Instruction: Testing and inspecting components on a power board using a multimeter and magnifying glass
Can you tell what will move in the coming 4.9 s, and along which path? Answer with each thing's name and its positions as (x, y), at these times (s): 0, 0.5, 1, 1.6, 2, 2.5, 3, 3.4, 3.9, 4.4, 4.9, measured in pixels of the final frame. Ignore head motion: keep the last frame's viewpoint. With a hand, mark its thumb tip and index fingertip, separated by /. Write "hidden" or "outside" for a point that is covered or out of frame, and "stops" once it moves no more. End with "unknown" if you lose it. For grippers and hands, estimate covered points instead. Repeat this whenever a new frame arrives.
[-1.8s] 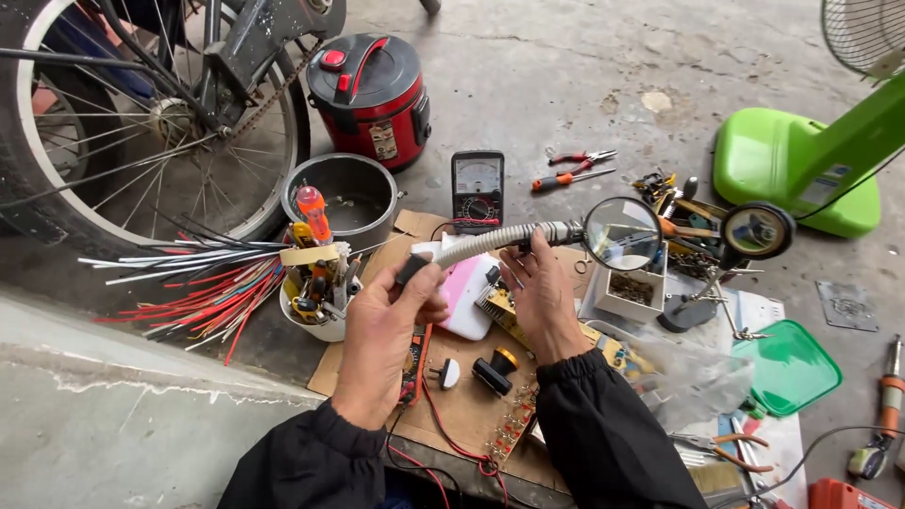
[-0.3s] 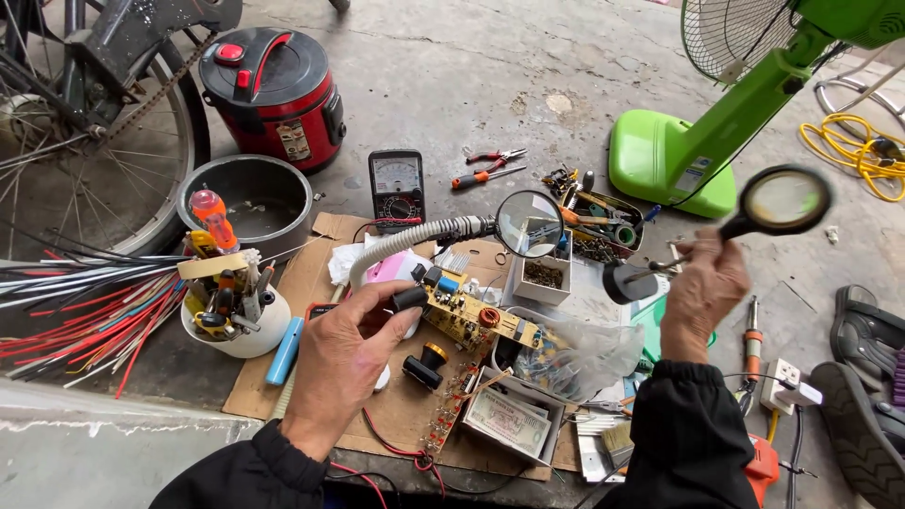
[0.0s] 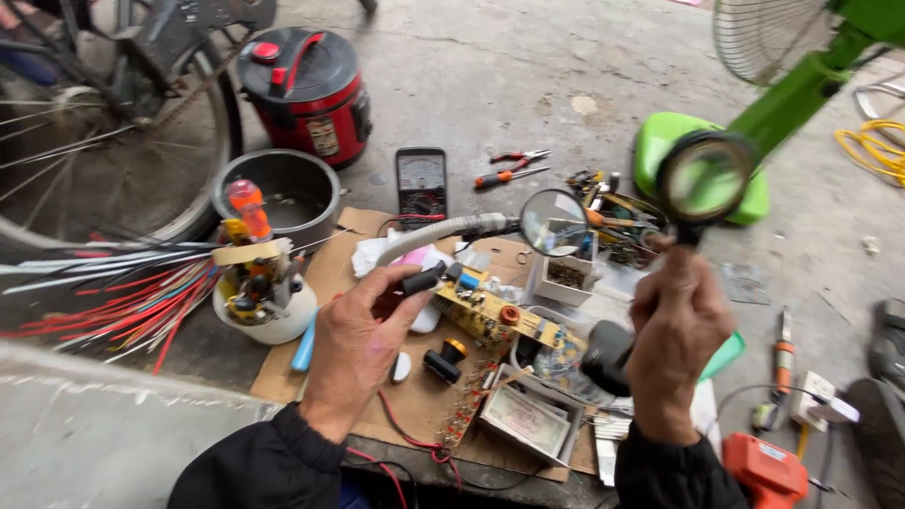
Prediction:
black magnifying glass on helping-hands stand: (704, 180) (400, 299) (413, 292) (410, 293) (409, 294) (408, 297) (404, 299) (405, 299) (472, 264) (745, 199) (658, 219)
black box capacitor: (420, 281) (417, 282) (413, 283) (414, 283) (414, 283) (414, 285) (410, 286) (413, 285) (406, 279) (417, 288) (463, 287)
left hand: (424, 303)/(420, 272) (405, 309)/(393, 274) (396, 305)/(392, 270) (391, 305)/(387, 280) (389, 302)/(390, 283) (397, 306)/(390, 279) (397, 300)/(391, 277) (401, 305)/(387, 278) (411, 298)/(406, 274) (409, 298)/(422, 283) (442, 280)/(464, 286)
right hand: (686, 254)/(652, 255) (431, 364)/(434, 344) (441, 358)/(445, 333) (441, 361)/(446, 334) (441, 363)/(445, 338) (440, 364)/(443, 341) (438, 368)/(442, 342) (440, 367)/(442, 343) (493, 333)/(487, 320) (695, 242)/(686, 250) (630, 268)/(635, 274)

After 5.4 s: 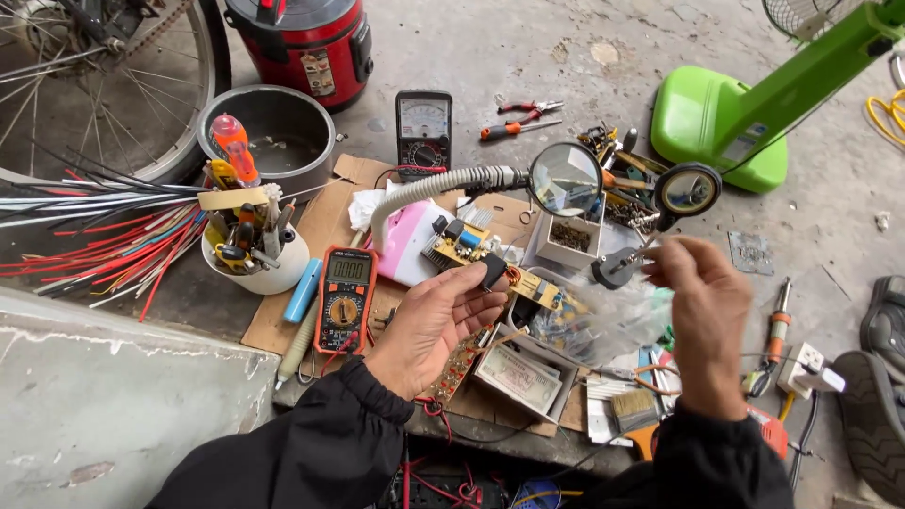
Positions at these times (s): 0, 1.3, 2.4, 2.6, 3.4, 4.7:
black box capacitor: (491, 271) (489, 302) (492, 302) (492, 301) (494, 301) (410, 346)
left hand: (482, 266)/(488, 269) (472, 286)/(478, 298) (494, 322)/(493, 283) (487, 318)/(492, 273) (481, 316)/(496, 279) (407, 346)/(399, 331)
right hand: (664, 241)/(657, 236) (484, 326)/(492, 279) (515, 307)/(504, 286) (513, 309)/(501, 287) (512, 312)/(500, 289) (677, 297)/(696, 280)

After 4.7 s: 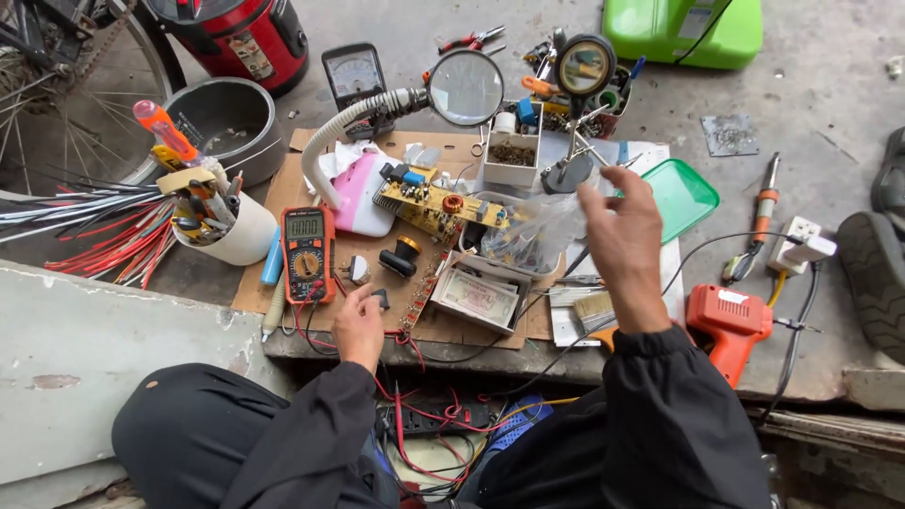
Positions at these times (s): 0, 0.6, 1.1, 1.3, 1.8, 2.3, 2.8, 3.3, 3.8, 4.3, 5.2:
clear plastic bag of components: (534, 238) (534, 238) (506, 232) (504, 221) (573, 207) (630, 237) (619, 233) stops
yellow power circuit board: (443, 202) (443, 202) (436, 203) (443, 213) (444, 200) (441, 192) (444, 181) stops
left hand: (375, 298)/(370, 288) (462, 260)/(461, 255) (455, 234)/(474, 193) (452, 234)/(466, 212) (455, 220)/(463, 190) (455, 210)/(459, 182) (506, 246)/(518, 232) (508, 246)/(512, 233) (501, 235)/(500, 229) (508, 224)/(498, 212) (528, 243)/(520, 241)
right hand: (579, 186)/(602, 166) (545, 245)/(554, 228) (523, 246)/(522, 241) (525, 235)/(527, 235) (633, 218)/(632, 222) (674, 258)/(679, 268) (668, 123)/(669, 116) (665, 121)/(664, 118) (666, 125)/(663, 122) (653, 128)/(654, 122) (637, 128)/(638, 125)

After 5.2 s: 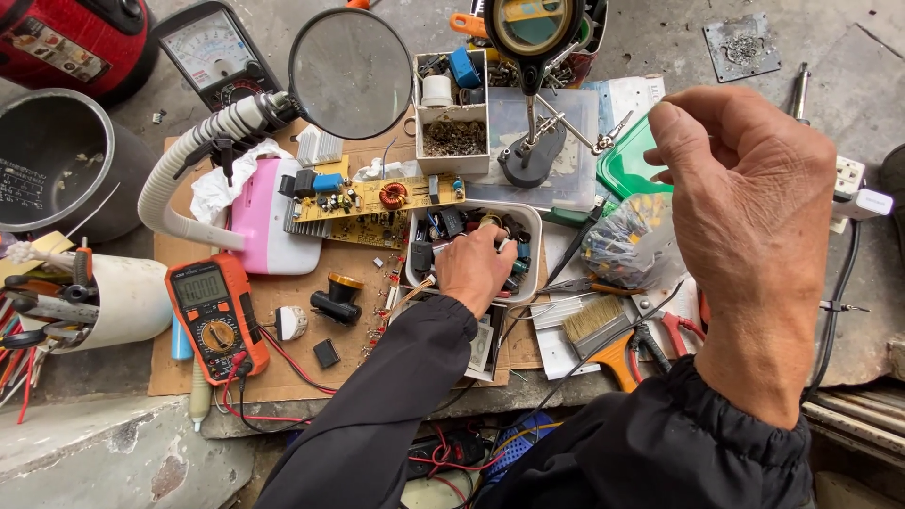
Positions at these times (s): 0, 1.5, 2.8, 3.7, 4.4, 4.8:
left hand: (510, 246)/(500, 240) (479, 276)/(502, 268) (440, 311)/(412, 280) (406, 279)/(408, 264) (425, 289)/(420, 298) (436, 283)/(442, 266)
right hand: (661, 114)/(662, 106) (578, 173)/(583, 161) (536, 212)/(541, 193) (533, 217)/(543, 190) (531, 219)/(540, 191) (532, 221)/(537, 197)

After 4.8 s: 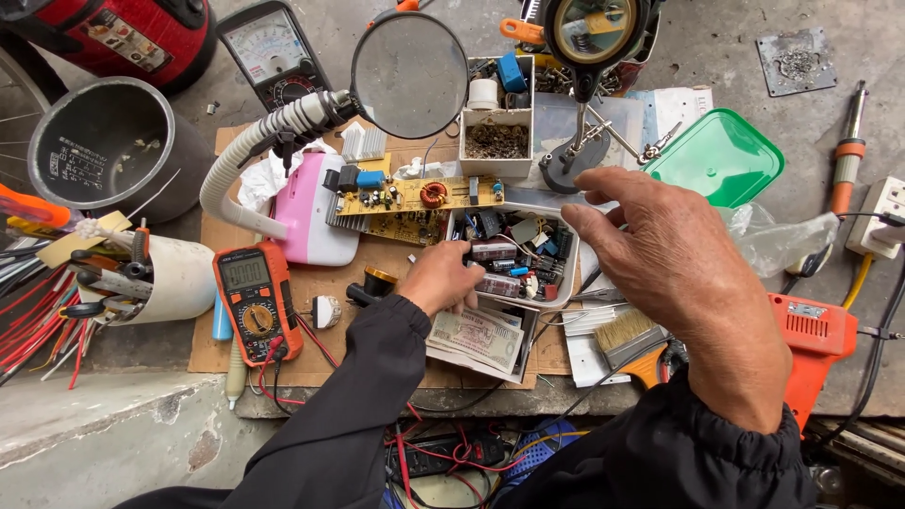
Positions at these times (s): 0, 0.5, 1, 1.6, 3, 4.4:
maroon cylindrical capacitor: (492, 252) (544, 279) stops
left hand: (470, 276)/(476, 261) (547, 337)/(542, 283) (479, 288)/(459, 263) (482, 264)/(453, 228) (479, 259)/(470, 237) (496, 252)/(484, 242)
right hand: (580, 218)/(584, 195) (583, 217)/(592, 194) (579, 215)/(589, 192) (577, 219)/(585, 204) (579, 218)/(591, 196) (597, 225)/(606, 196)

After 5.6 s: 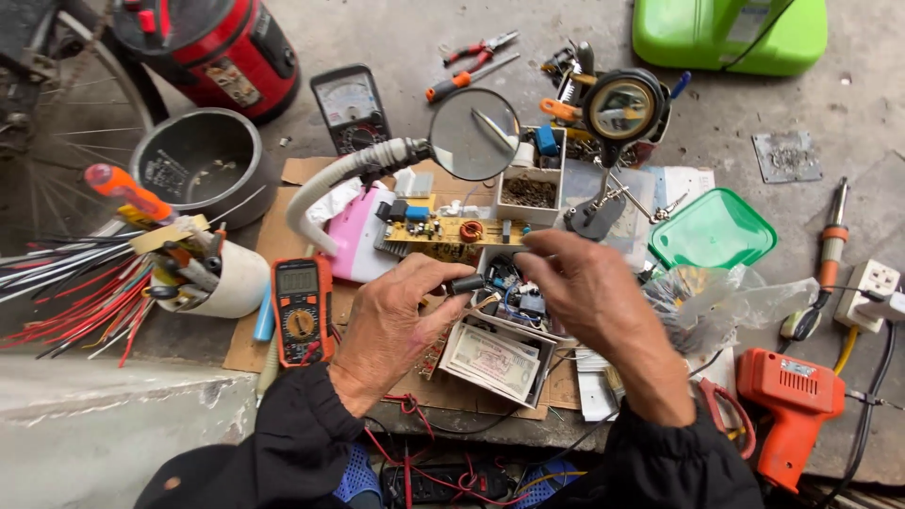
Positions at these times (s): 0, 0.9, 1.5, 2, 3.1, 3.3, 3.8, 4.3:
black box capacitor: (465, 284) (354, 270) (311, 272) (312, 267) (336, 262) (333, 263) (324, 264) (356, 269)
left hand: (467, 297)/(471, 274) (360, 282)/(354, 265) (326, 279)/(330, 265) (296, 265)/(321, 263) (315, 272)/(331, 255) (321, 274)/(328, 251) (328, 269)/(337, 256) (378, 282)/(370, 251)
right hand: (520, 265)/(517, 247) (373, 284)/(366, 274) (347, 289)/(343, 279) (336, 287)/(333, 284) (336, 284)/(346, 295) (335, 283)/(346, 295) (441, 248)/(445, 262) (606, 164)/(637, 148)

